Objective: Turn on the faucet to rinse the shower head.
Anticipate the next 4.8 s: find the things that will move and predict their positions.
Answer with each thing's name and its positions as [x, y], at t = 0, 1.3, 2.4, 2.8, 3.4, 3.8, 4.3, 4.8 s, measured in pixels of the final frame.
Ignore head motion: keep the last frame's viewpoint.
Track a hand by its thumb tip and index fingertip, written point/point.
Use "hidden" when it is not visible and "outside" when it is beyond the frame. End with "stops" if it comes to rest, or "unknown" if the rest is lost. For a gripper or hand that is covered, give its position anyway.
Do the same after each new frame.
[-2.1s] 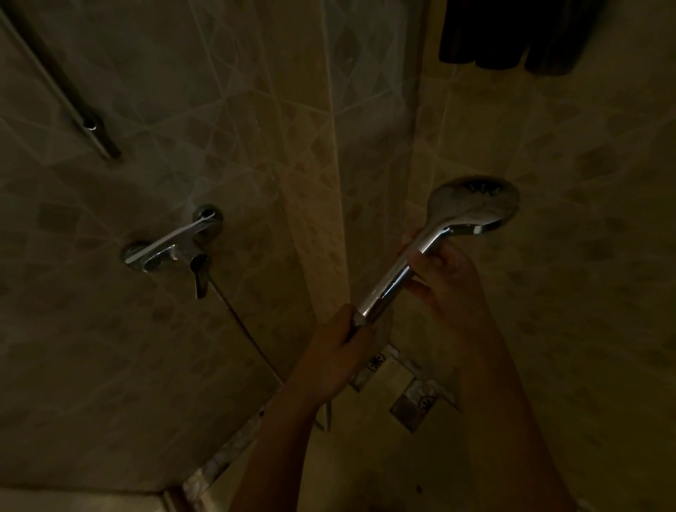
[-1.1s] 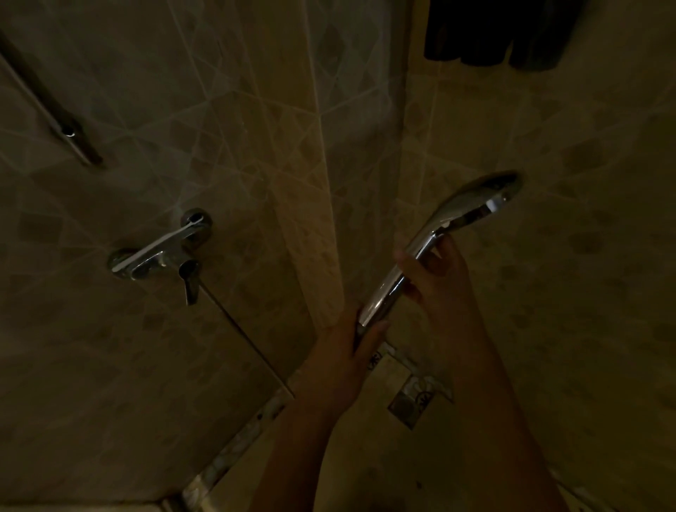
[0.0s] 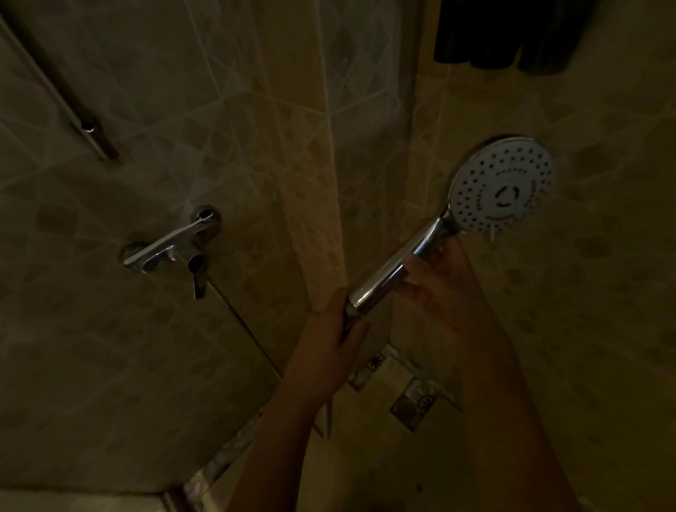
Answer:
chrome handheld shower head: [449, 222] [424, 206] [427, 202] [437, 204] [426, 193] [409, 195] [407, 194] [395, 193]
flexible metal shower hose: [325, 435] [335, 416] [336, 419] [338, 411] [288, 384] [291, 383] [335, 418] [338, 423]
left hand: [369, 312]/[370, 288] [383, 316]/[394, 305] [394, 330]/[388, 327] [397, 331]/[397, 345] [381, 308]/[380, 322] [373, 317]/[381, 328] [383, 317]/[362, 325] [378, 316]/[359, 324]
right hand: [407, 260]/[412, 222] [418, 223]/[392, 226] unknown

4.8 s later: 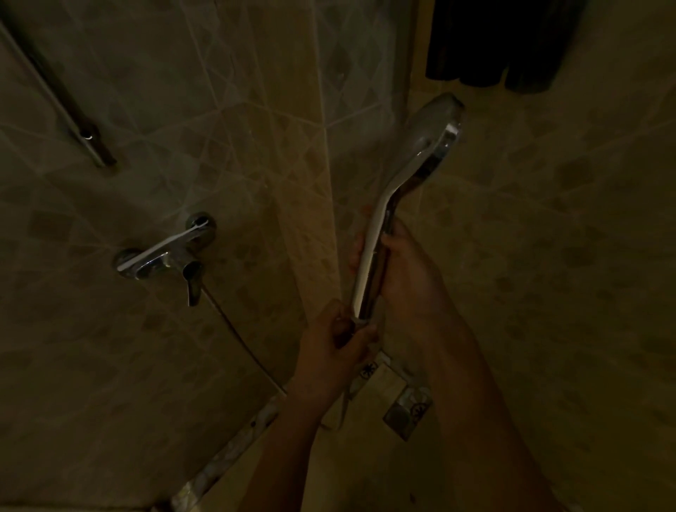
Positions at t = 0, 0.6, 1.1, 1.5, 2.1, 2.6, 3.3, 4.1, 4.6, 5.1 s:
chrome handheld shower head: [390, 203] [385, 206] [378, 215] [381, 220] [396, 229] [407, 236] [410, 241] [410, 236] [435, 230] [432, 228]
flexible metal shower hose: [334, 429] [339, 417] [322, 426] [319, 429] [308, 430] [306, 440] [308, 440] [313, 433] [325, 430] [331, 429]
left hand: [373, 322]/[354, 330] [376, 325]/[357, 335] [364, 333]/[338, 335] [343, 330]/[326, 335] [351, 337]/[330, 342] [345, 336]/[335, 347] [351, 346]/[335, 347] [353, 335]/[340, 333] [361, 327]/[353, 322] [369, 339]/[367, 318]
right hand: [368, 227]/[360, 209] [355, 236]/[359, 215] [345, 257]/[359, 226] [359, 267]/[352, 239] [337, 266]/[361, 253] [372, 270]/[365, 254] [365, 274]/[382, 243] [379, 275]/[384, 250] [382, 255]/[396, 243] [391, 249]/[396, 230]

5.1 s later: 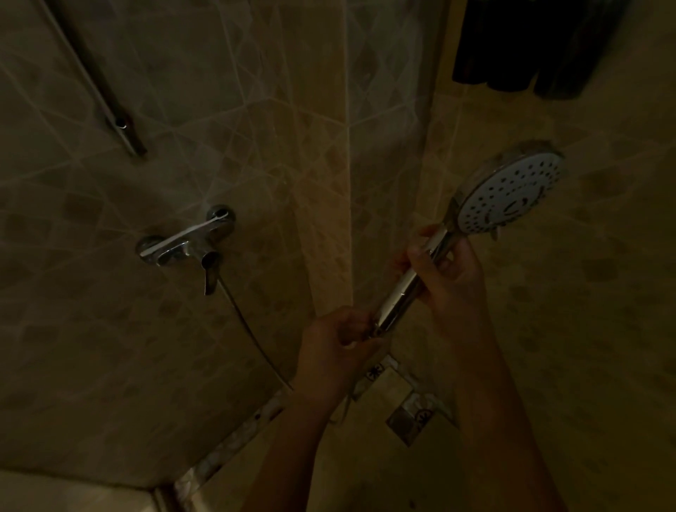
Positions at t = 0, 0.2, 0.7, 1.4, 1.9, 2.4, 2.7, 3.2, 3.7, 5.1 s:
chrome handheld shower head: [451, 230] [450, 232] [444, 219] [425, 219] [442, 212] [436, 195] [433, 189] [396, 191] [403, 179] [384, 160]
flexible metal shower hose: [338, 422] [294, 390] [337, 427] [323, 418] [317, 434] [328, 435] [320, 432] [302, 448] [302, 437] [304, 466]
left hand: [380, 337]/[380, 316] [385, 337]/[377, 319] [383, 336]/[381, 354] [370, 321]/[359, 338] [369, 322]/[358, 335] [377, 316]/[367, 335] [374, 313]/[357, 323] [350, 304]/[342, 322] [351, 306]/[350, 323] [348, 286]/[354, 252]
right hand: [409, 248]/[415, 230] [407, 247]/[414, 230] [406, 280]/[402, 227] [400, 257]/[385, 236] [394, 252]/[393, 241] [374, 241]/[365, 236] [375, 245]/[376, 242] [361, 258]/[358, 239] [364, 263]/[345, 238] [351, 258]/[329, 243]

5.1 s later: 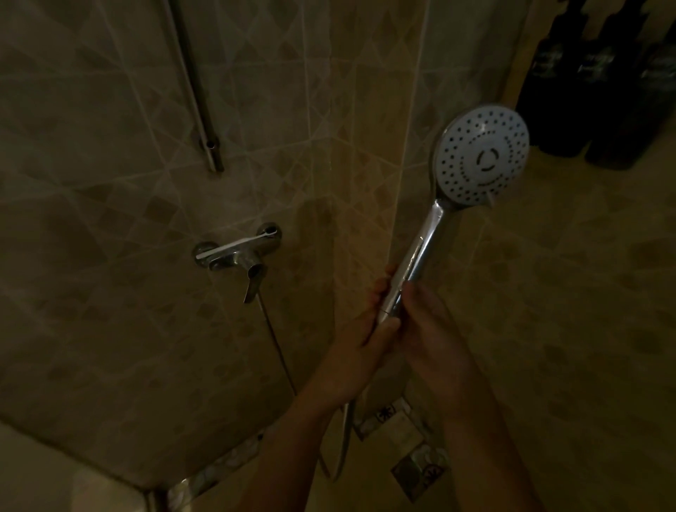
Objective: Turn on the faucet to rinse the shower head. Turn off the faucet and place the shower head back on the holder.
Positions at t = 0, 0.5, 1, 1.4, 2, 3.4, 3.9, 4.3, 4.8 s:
chrome handheld shower head: [443, 205] [438, 190] [401, 229] [346, 287] [349, 321] [348, 332] stops
flexible metal shower hose: [333, 477] [333, 446] [298, 411] [311, 372] [310, 382] [313, 389] stops
left hand: [393, 313]/[402, 282] [423, 329]/[417, 329] [342, 340]/[338, 344] [259, 287]/[251, 290] [260, 271]/[266, 287] [262, 269]/[271, 283] [263, 269]/[267, 286] stops
right hand: [404, 286]/[380, 271] [401, 271]/[360, 263] [360, 285]/[360, 307] [357, 321]/[355, 332] [364, 350]/[371, 358] [361, 365]/[366, 367] stops

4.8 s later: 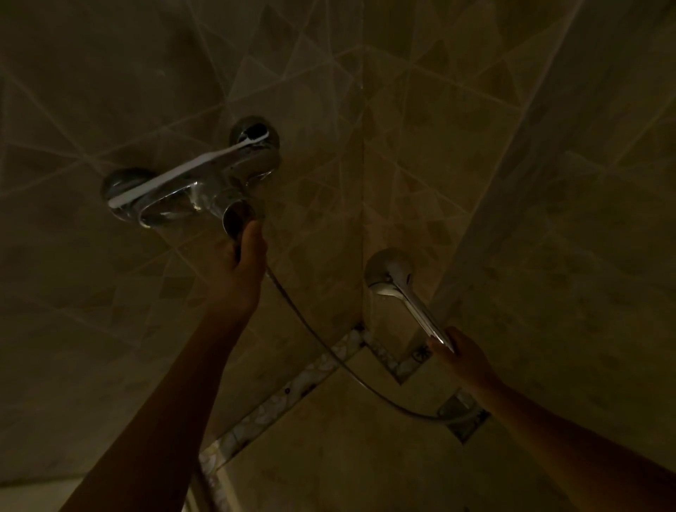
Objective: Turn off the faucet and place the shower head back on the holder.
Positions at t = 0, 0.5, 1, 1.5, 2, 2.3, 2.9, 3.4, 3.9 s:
chrome handheld shower head: [404, 291] [409, 303] [423, 232] hidden hidden hidden hidden hidden hidden
flexible metal shower hose: [359, 381] [370, 396] [442, 496] outside hidden hidden hidden hidden hidden
left hand: [254, 219]/[265, 254] [255, 223]/[276, 246] [425, 283]/[429, 271] unknown
right hand: [427, 341]/[436, 345] [427, 353]/[438, 361] [445, 334]/[483, 350] outside/[611, 32] unknown

